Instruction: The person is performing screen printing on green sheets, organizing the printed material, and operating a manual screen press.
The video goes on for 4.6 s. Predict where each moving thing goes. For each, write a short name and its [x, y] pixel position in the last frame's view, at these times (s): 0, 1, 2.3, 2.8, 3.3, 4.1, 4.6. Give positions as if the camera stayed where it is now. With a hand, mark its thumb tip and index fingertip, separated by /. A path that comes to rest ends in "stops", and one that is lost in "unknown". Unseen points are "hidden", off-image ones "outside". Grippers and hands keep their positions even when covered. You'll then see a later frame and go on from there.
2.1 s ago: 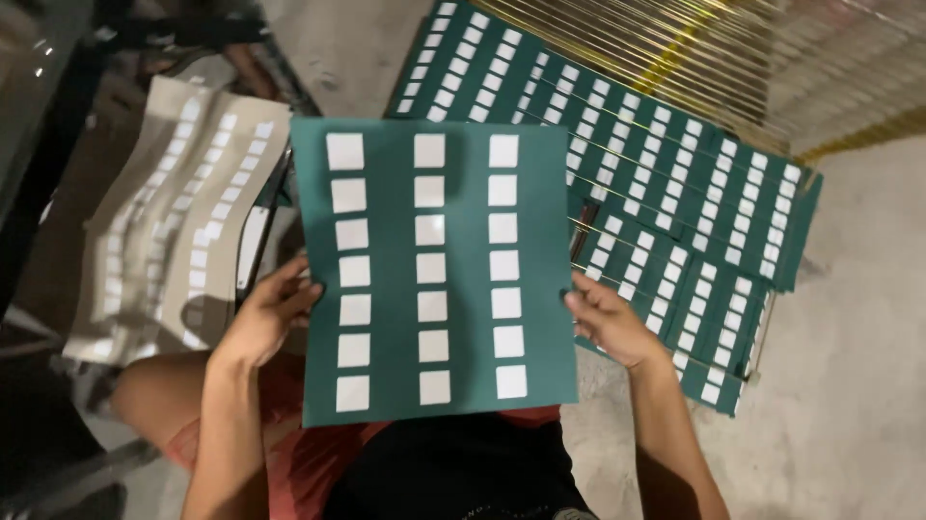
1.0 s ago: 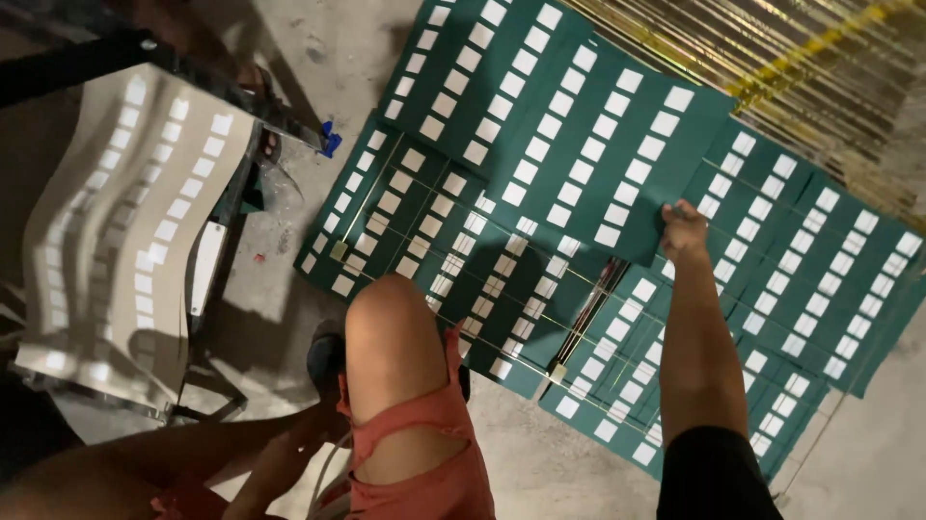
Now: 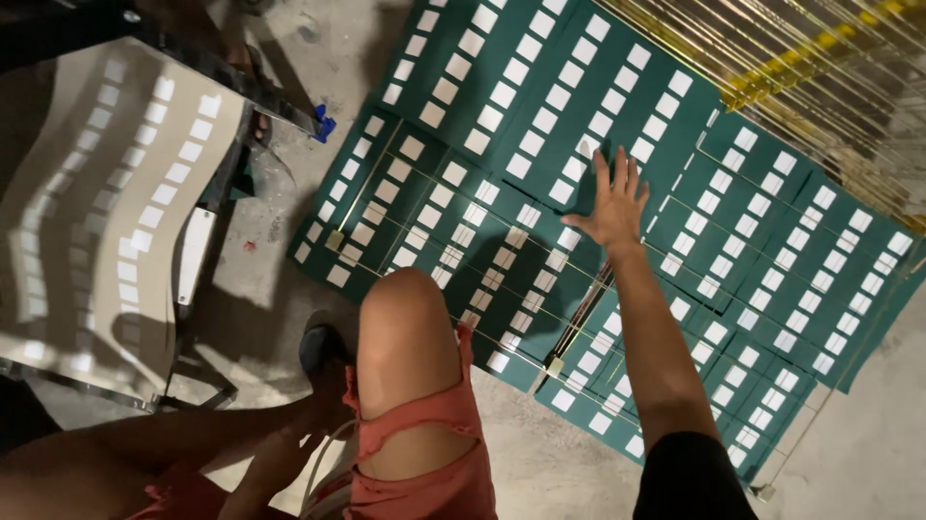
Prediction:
green sheet with white squares: [600, 124] [653, 187] stops
left hand: [312, 489]/[308, 471] outside outside outside outside/[33, 483] outside/[292, 499] [297, 486]/[324, 437]
right hand: [563, 226]/[597, 156] outside outside unknown

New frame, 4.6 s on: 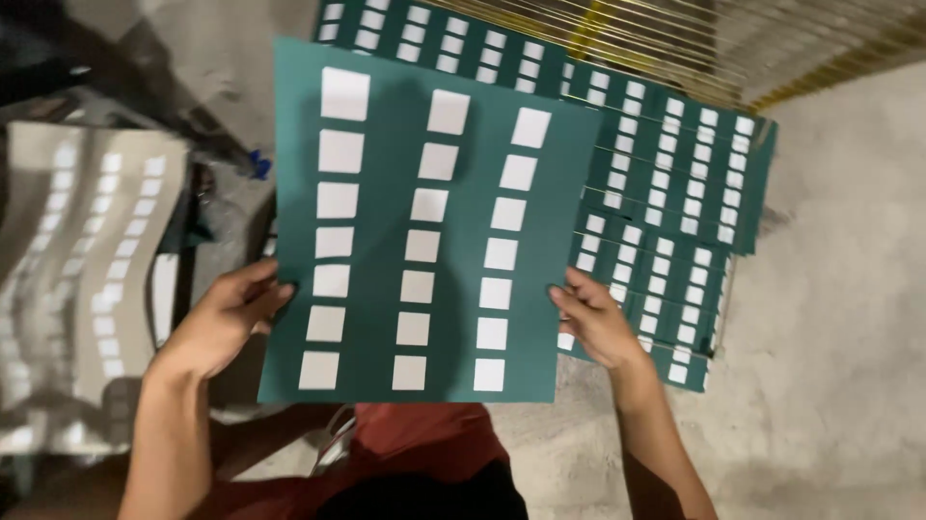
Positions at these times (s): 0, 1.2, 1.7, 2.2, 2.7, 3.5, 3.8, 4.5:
green sheet with white squares: [424, 238] [620, 140] [620, 149] [616, 120] [625, 130] stops
left hand: [292, 291]/[308, 265] [285, 364]/[283, 359] [288, 377]/[286, 373] [296, 397]/[296, 378] [280, 383]/[279, 374] [346, 359]/[308, 336] [353, 355]/[317, 329] [363, 359]/[345, 341]
right hand: [556, 292]/[544, 267] [681, 187]/[678, 189] [688, 182]/[691, 181] [595, 215]/[597, 214] [585, 210]/[586, 208] [337, 368]/[320, 343] [323, 352]/[310, 332] [24, 234]/[4, 200]

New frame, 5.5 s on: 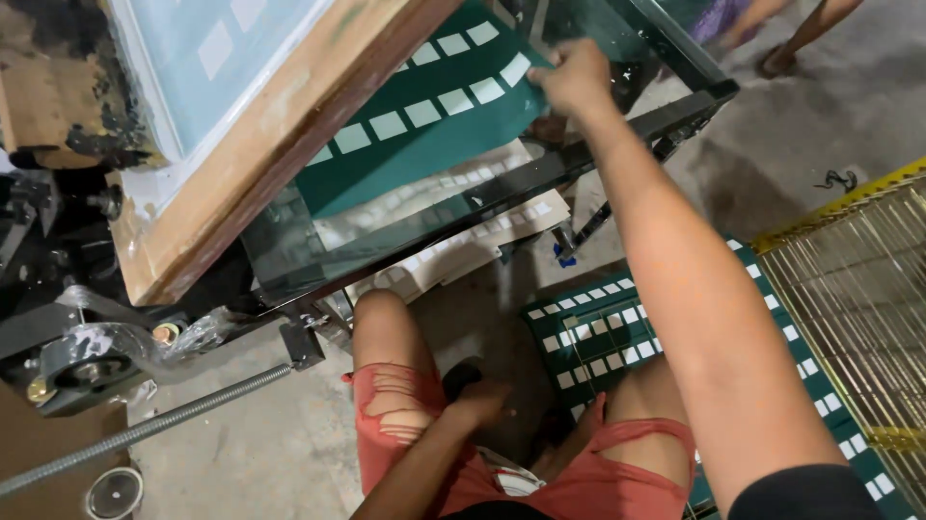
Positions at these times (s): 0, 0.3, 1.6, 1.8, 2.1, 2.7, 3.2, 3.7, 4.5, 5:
green sheet with white squares: [412, 98] [414, 108] [708, 382] [708, 385] [697, 383] [667, 363] [654, 354] [664, 343] outside outside
left hand: [513, 415]/[507, 396] [515, 415]/[509, 398] [557, 310]/[573, 289] [574, 327]/[592, 293] [576, 336]/[600, 302] [550, 327]/[573, 297] [548, 322]/[570, 298] [570, 313]/[590, 289] [447, 356]/[448, 346] [418, 397]/[422, 376]
right hand: [526, 77]/[554, 71] [524, 39]/[542, 25] outside outside outside outside/[823, 468] outside/[808, 506] [790, 501]/[776, 478] outside outside

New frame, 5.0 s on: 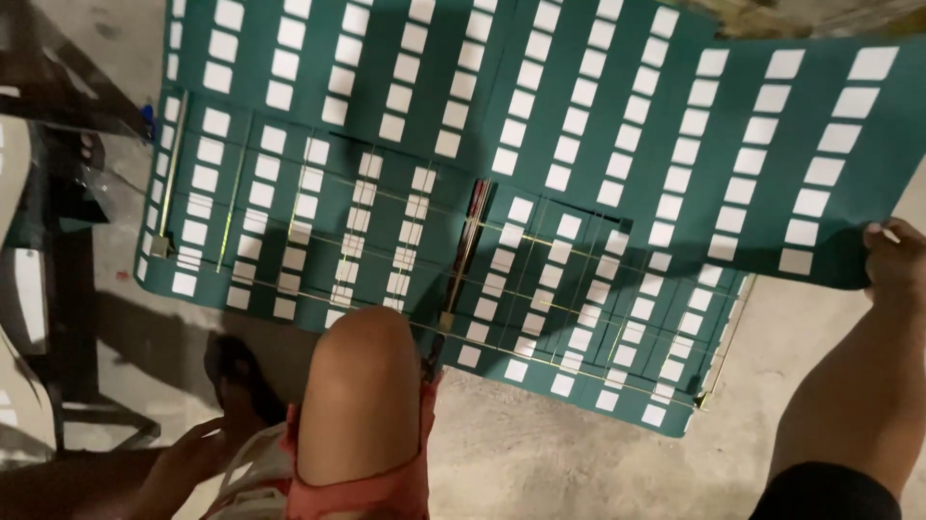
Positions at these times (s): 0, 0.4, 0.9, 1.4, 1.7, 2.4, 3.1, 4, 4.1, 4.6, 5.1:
green sheet with white squares: [750, 159] [753, 125] [729, 112] [742, 85] [794, 170] stops
left hand: [227, 447]/[220, 419] [234, 439]/[240, 432] [236, 433]/[254, 429] [248, 439]/[253, 428] [229, 455]/[234, 437] outside outside outside outside outside outside
right hand: [865, 224]/[869, 222] [883, 196]/[907, 181] [701, 230]/[694, 224] [693, 227]/[693, 208] [645, 241]/[648, 227] outside outside outside outside outside outside

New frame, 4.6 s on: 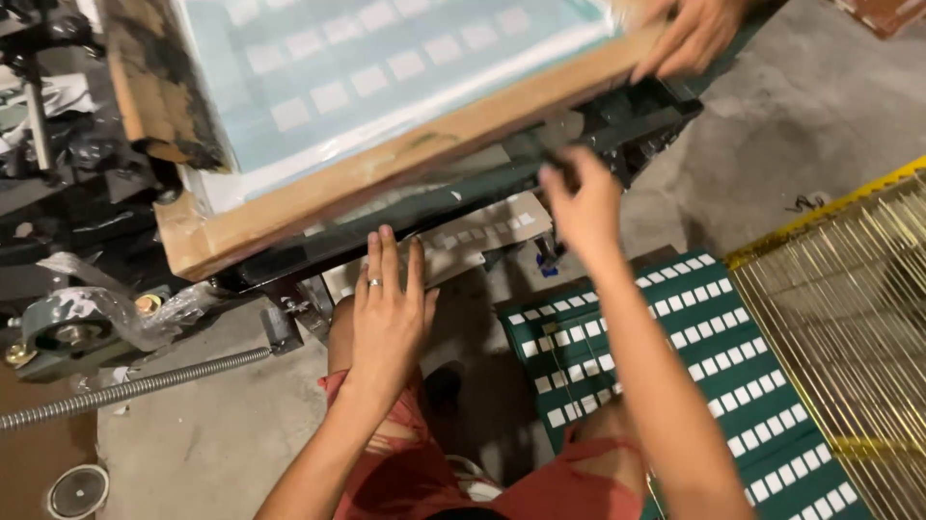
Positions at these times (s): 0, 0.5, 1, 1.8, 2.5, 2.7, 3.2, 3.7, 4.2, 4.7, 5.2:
green sheet with white squares: [403, 97] [417, 120] [410, 120] [613, 332] [683, 397] [620, 376] [591, 350] [587, 349] [592, 344] [600, 343] [609, 342]
left hand: [434, 295]/[415, 242] [441, 296]/[422, 249] [437, 289]/[427, 247] [409, 261]/[452, 273] [535, 330]/[553, 315] [486, 325]/[498, 311] [442, 321]/[445, 310] [427, 351]/[428, 340] [434, 351]/[436, 339] [431, 353]/[432, 340] [426, 353]/[427, 339]
right hand: [543, 174]/[554, 157] [525, 94]/[542, 114] [513, 50]/[527, 22] [830, 326]/[832, 317] [813, 434]/[803, 428] [658, 468]/[651, 443] [586, 427]/[590, 424] [580, 422]/[590, 426] [585, 415]/[587, 419] stops

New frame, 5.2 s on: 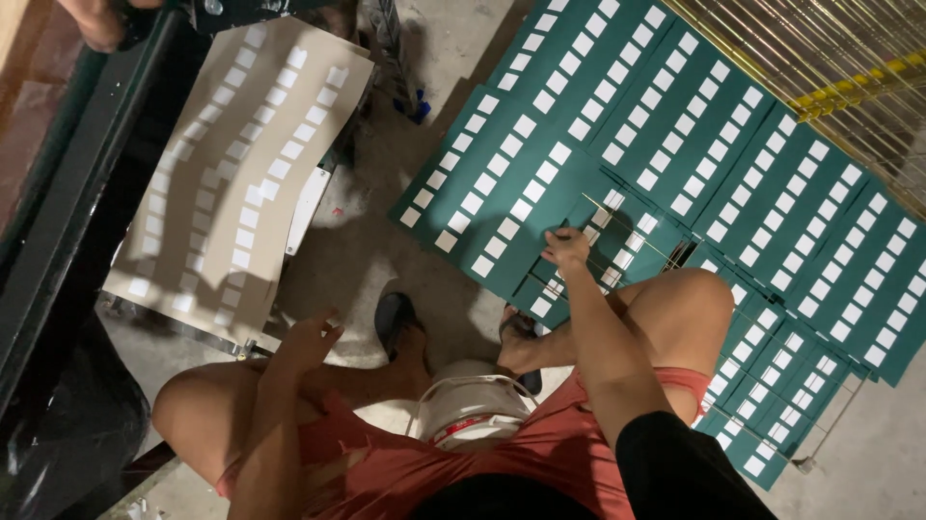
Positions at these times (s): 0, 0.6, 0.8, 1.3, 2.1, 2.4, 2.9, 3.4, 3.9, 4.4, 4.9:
green sheet with white squares: [485, 185] [477, 188] [426, 197] [426, 197] [426, 197] [426, 197] [426, 197] [426, 197] hidden hidden hidden
green sheet with white squares: hidden hidden hidden hidden hidden hidden outside outside outside [520, 383] [520, 382]
left hand: [340, 329]/[335, 310] [340, 327]/[336, 308] [341, 320]/[335, 305] [340, 341]/[329, 308] [380, 343]/[368, 316] [394, 337]/[377, 308] [407, 330]/[394, 307] [410, 335]/[397, 318] [317, 308]/[327, 298] [242, 398]/[302, 310] [311, 390]/[333, 329]
right hand: [545, 233]/[553, 233] [534, 228]/[549, 230] [474, 243]/[489, 230] [381, 367]/[376, 333] [382, 348]/[376, 309] [236, 263]/[220, 203] outside outside outside outside [917, 167]/[902, 157]

